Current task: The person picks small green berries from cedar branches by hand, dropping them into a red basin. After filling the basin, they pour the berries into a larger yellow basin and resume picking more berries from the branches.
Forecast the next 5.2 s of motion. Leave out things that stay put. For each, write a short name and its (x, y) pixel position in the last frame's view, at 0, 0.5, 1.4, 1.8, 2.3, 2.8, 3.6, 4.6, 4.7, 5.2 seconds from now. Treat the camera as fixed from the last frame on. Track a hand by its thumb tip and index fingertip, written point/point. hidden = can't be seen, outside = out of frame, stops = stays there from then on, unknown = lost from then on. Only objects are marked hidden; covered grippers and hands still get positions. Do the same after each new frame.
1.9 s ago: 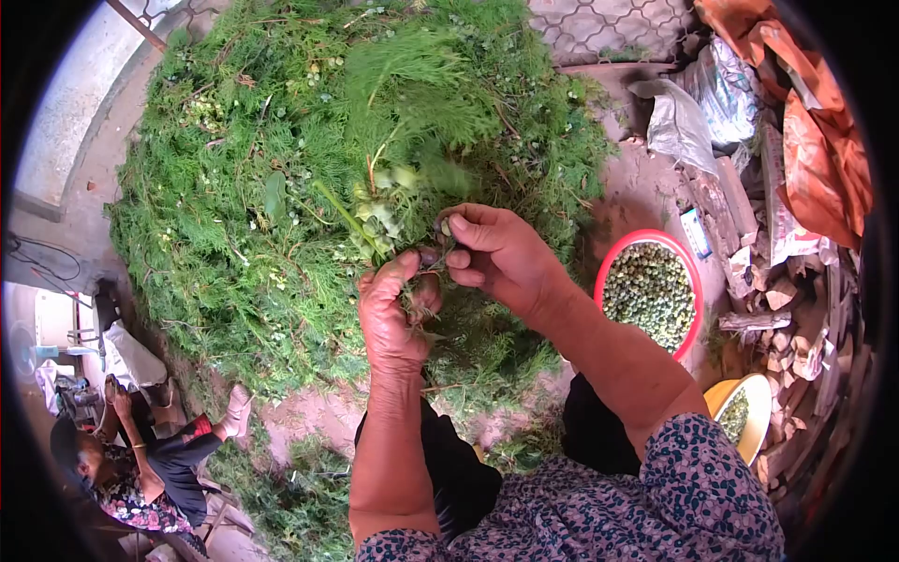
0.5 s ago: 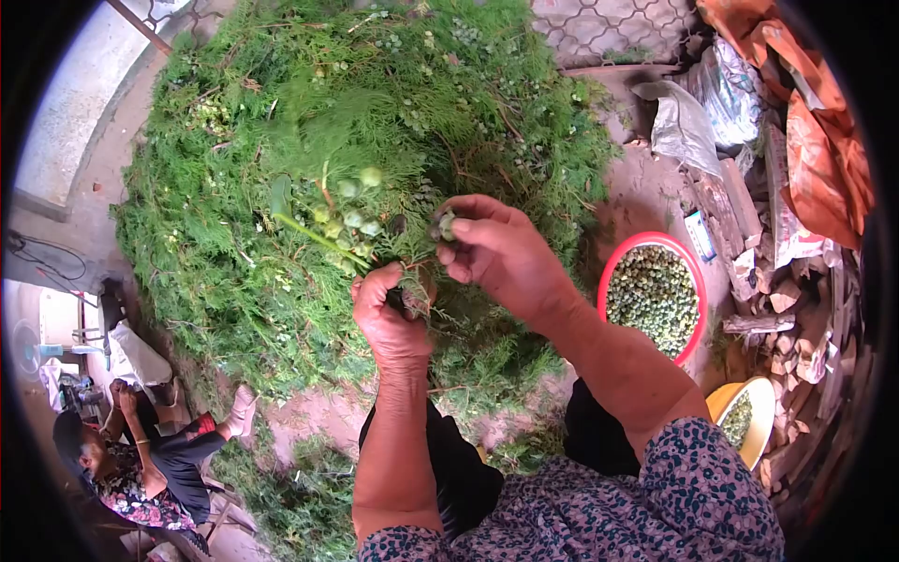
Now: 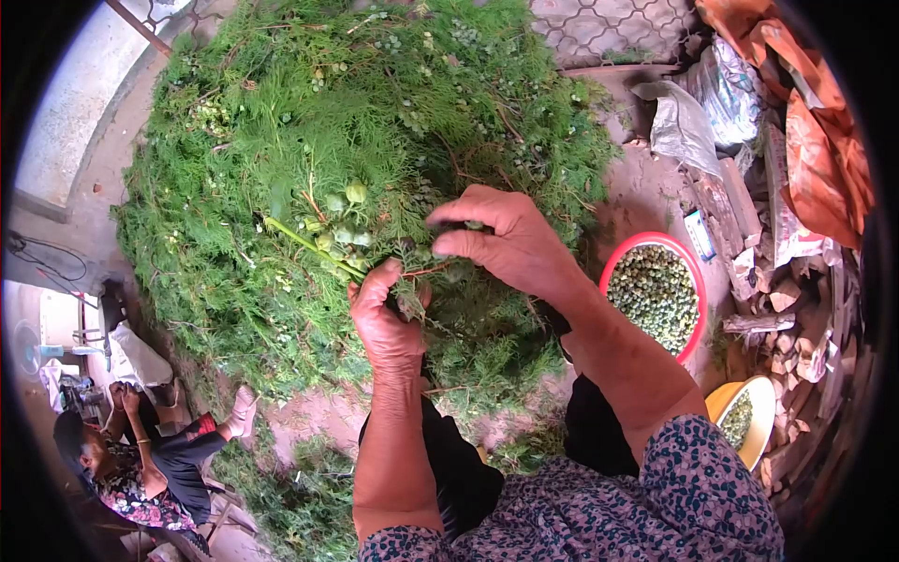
cedar branch with green berries: (344, 225) (375, 218) (361, 221) (381, 216) (355, 222) (353, 220) (424, 219) (459, 210) (464, 210) (459, 202)
handful of small green berries: (452, 226) (472, 228) (495, 213) (504, 206) (507, 205) (509, 205) (531, 277) hidden hidden hidden
left hand: (385, 264)/(397, 267) (430, 261)/(415, 251) (427, 254)/(408, 244) (435, 261)/(414, 254) (408, 249)/(407, 258) (410, 255)/(398, 260) (505, 267)/(481, 246) (464, 247)/(460, 257) (464, 243)/(459, 254) (451, 253)/(439, 230)
right hand: (445, 239)/(442, 217) (446, 250)/(441, 228) (447, 234)/(444, 234) (497, 166)/(489, 194) (464, 213)/(453, 215) (503, 176)/(495, 189) (517, 235)/(504, 238) (687, 266)/(687, 269) (689, 276)/(690, 278) (693, 295)/(688, 286)

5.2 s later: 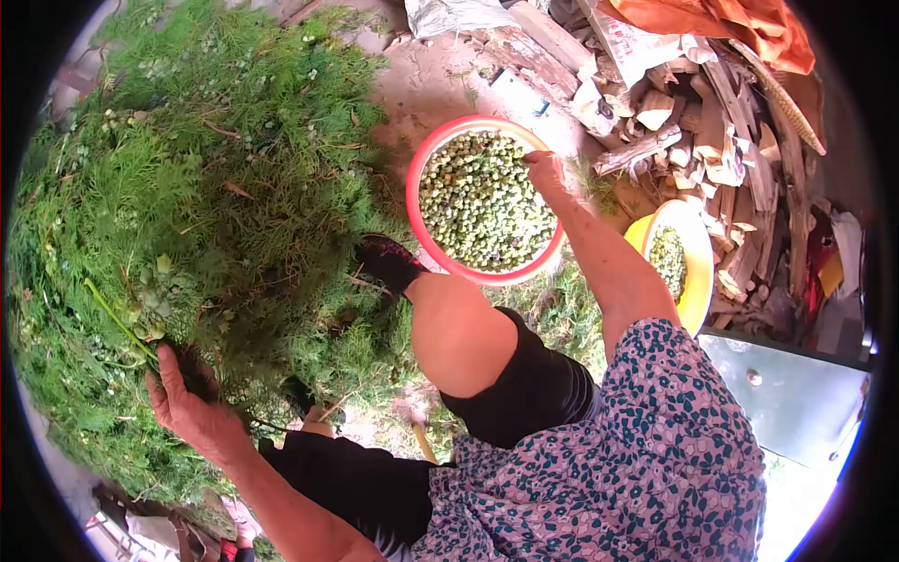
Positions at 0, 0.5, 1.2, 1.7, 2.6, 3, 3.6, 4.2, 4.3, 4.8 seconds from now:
cedar branch with green berries: (155, 306) (164, 299) (174, 295) (165, 300) (163, 310) (159, 304) (161, 302) (154, 323) stops
left hand: (177, 362)/(160, 345) (170, 344)/(171, 343) (174, 337)/(177, 342) (167, 343)/(172, 345) (177, 374)/(157, 351) (168, 355)/(160, 352) (169, 350)/(157, 342) (155, 371)/(163, 358) (150, 367)/(164, 369) (160, 363)/(165, 357)
right hand: (529, 168)/(518, 161) (481, 153)/(478, 146) (499, 172)/(496, 170) (433, 202)/(427, 198) (512, 312)/(506, 304) (532, 196)/(531, 193) (536, 168)/(533, 167) (513, 172)/(510, 167) (499, 172)/(496, 162) (504, 158)/(500, 156)

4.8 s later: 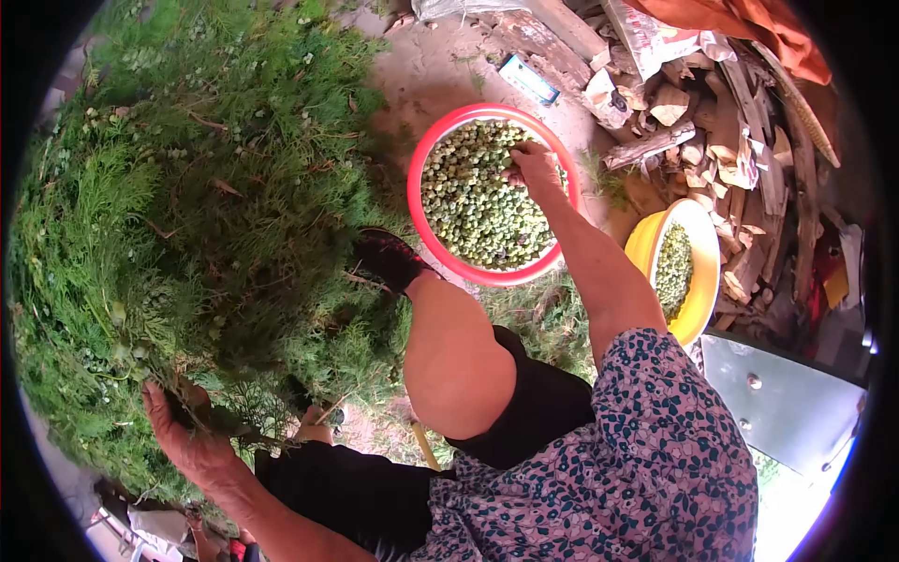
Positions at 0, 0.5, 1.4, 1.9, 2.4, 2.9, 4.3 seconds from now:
cedar branch with green berries: (143, 337) (140, 355) (136, 361) (140, 354) (140, 354) (134, 361) (316, 556)
left hand: (151, 386)/(155, 377) (145, 403)/(155, 392) (143, 405)/(153, 398) (143, 398)/(155, 395) (145, 399)/(158, 395) (137, 406)/(152, 403) (343, 543)/(328, 537)
right hand: (513, 152)/(508, 149) (522, 171)/(521, 164) (515, 272)/(513, 273) (504, 199)/(488, 195) (516, 186)/(513, 185) (529, 192)/(521, 189) outside

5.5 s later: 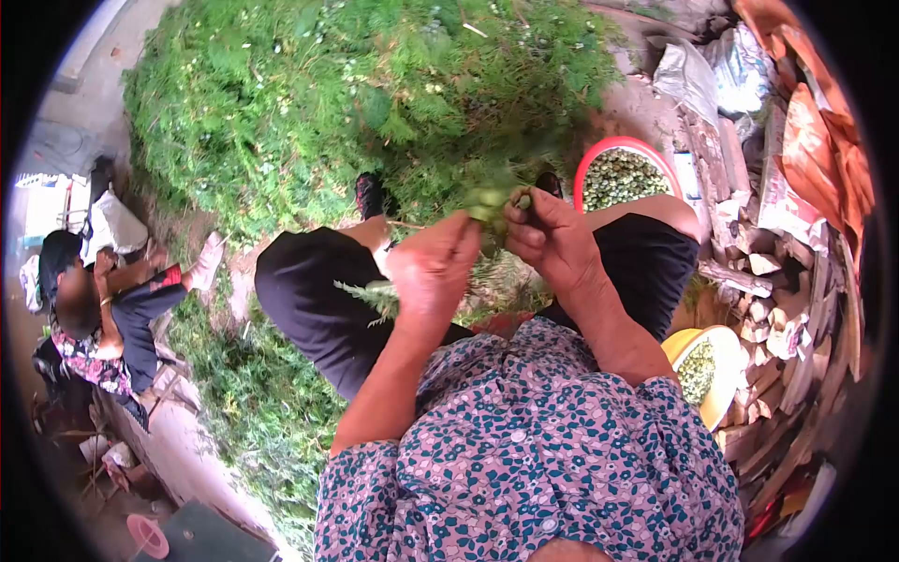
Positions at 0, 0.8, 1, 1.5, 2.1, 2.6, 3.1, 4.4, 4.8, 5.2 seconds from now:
cedar branch with green berries: (485, 208) (485, 215) (486, 214) (486, 218) (489, 235) (491, 220) (487, 204) (499, 209) stops
handful of small green berries: (524, 204) (533, 185) (535, 180) hidden hidden (560, 180) hidden (525, 216) hidden hidden
left hand: (476, 227)/(471, 226) (478, 239)/(475, 226) (469, 240)/(466, 231) (482, 246)/(478, 236) (481, 264)/(484, 249) (469, 245)/(463, 232) (461, 234)/(455, 223) (478, 234)/(477, 218) (474, 242)/(468, 225) (478, 242)/(474, 222)
right hand: (535, 190)/(518, 194) (512, 207)/(505, 203) (545, 178)/(538, 172) (501, 219)/(495, 206) (499, 241)/(493, 230) (569, 155)/(558, 157) (494, 233)/(501, 207) (539, 196)/(522, 205) (521, 201)/(510, 213) (525, 199)/(506, 210)

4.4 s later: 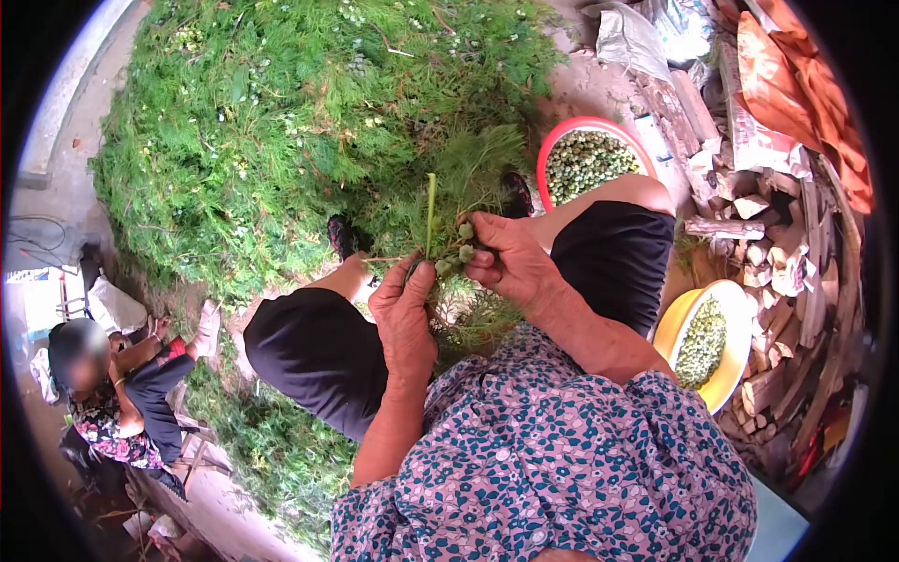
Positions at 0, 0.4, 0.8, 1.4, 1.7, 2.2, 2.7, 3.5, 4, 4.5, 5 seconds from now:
cedar branch with green berries: (442, 236) (439, 233) (444, 234) (442, 243) (440, 243) (432, 243) (431, 236) (414, 227) (430, 239) (407, 225) (417, 230)
handful of small green berries: (469, 236) hidden hidden hidden (467, 251) (484, 228) (473, 243) (489, 239) (479, 257) (486, 234) (464, 235)
left hand: (426, 265)/(424, 249) (426, 274)/(418, 258) (427, 275)/(421, 254) (430, 277)/(424, 259) (428, 274)/(424, 258) (418, 278)/(416, 265) (414, 270)/(409, 258) (402, 266)/(399, 257) (408, 274)/(403, 260) (395, 266)/(392, 255) (402, 269)/(395, 254)
right hand: (479, 213)/(463, 226) (460, 223)/(454, 237) (466, 219)/(450, 234) (461, 227)/(449, 229) (459, 230)/(448, 230) (477, 216)/(464, 213) (451, 247)/(451, 237) (488, 219)/(478, 215) (466, 233)/(460, 249) (487, 199)/(467, 211) (435, 262)/(431, 264)

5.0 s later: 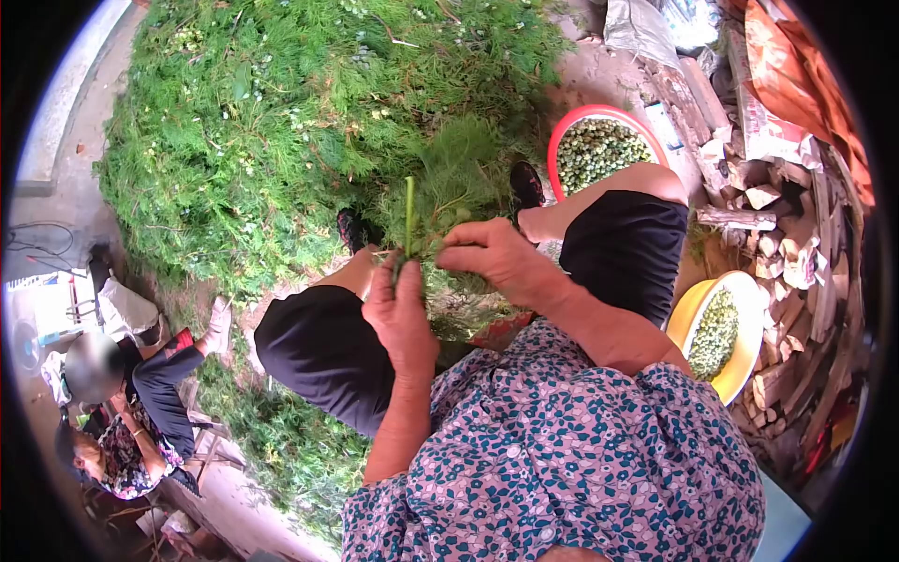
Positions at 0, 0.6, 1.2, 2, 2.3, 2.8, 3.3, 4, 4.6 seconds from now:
cedar branch with green berries: (426, 225) (400, 220) (396, 214) (387, 223) (404, 224) (380, 203) (410, 191) (412, 217) (421, 229)
handful of small green berries: (474, 229) (448, 232) (437, 241) (457, 247) (525, 215) (645, 182) hidden hidden hidden
left hand: (411, 264)/(404, 249) (379, 261)/(395, 264) (389, 258)/(403, 263) (375, 260)/(389, 276) (368, 259)/(384, 250) (386, 249)/(379, 237) (421, 240)/(415, 216) (442, 252)/(439, 251) (441, 258)/(442, 250)
right hand: (445, 257)/(441, 259) (430, 248)/(424, 238) (420, 259)/(409, 244) (447, 253)/(435, 237) (522, 201)/(511, 182) (659, 165)/(647, 168) (656, 167)/(663, 170) (434, 257)/(431, 228) (439, 252)/(441, 235)

